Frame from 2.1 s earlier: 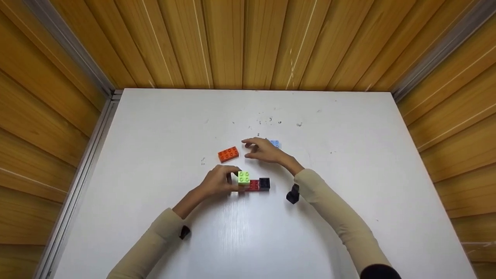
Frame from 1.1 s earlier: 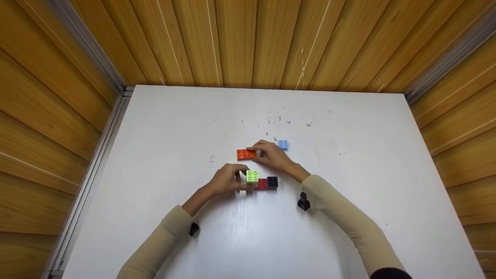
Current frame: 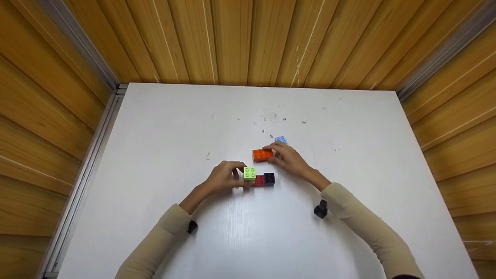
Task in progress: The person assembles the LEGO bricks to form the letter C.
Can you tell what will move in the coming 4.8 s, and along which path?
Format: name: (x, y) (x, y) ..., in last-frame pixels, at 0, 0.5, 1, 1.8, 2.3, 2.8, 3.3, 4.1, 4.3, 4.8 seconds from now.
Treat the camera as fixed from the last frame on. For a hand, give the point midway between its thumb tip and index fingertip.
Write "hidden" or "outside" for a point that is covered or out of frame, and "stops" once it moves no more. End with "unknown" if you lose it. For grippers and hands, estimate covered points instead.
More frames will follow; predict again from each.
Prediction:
long orange LEGO brick: (263, 155) (272, 151) (271, 156) (262, 165) (260, 164) (259, 164) stops
left hand: (253, 182) (254, 180) (252, 175) (251, 173) (251, 173) (252, 173) (249, 171) (248, 169) stops
right hand: (270, 157) (280, 153) (280, 158) (270, 167) (268, 169) (268, 168) (264, 167) (288, 142) (289, 142) (285, 144)

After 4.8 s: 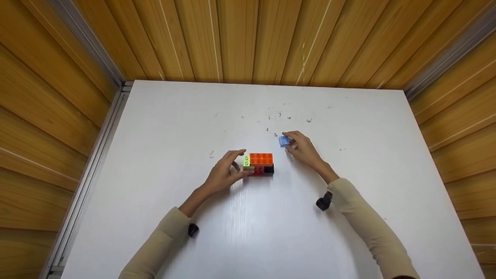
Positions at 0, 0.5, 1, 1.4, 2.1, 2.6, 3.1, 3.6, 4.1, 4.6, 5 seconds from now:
long orange LEGO brick: (261, 160) (261, 160) (261, 160) (261, 159) (261, 159) (262, 160) (262, 160) (263, 160) (262, 159) (264, 153) (265, 148)
light blue square LEGO brick: (284, 141) (283, 146) (288, 148) (285, 153) (275, 160) (274, 162) (275, 163) (275, 162) (276, 161) (277, 158) (276, 156)
left hand: (252, 164) (255, 158) (262, 160) (264, 161) (266, 161) (269, 162) (269, 162) (269, 162) (270, 161) (260, 160) (255, 161)
right hand: (289, 143) (288, 149) (292, 152) (290, 156) (279, 164) (278, 167) (277, 166) (277, 164) (277, 164) (280, 161) (282, 157)

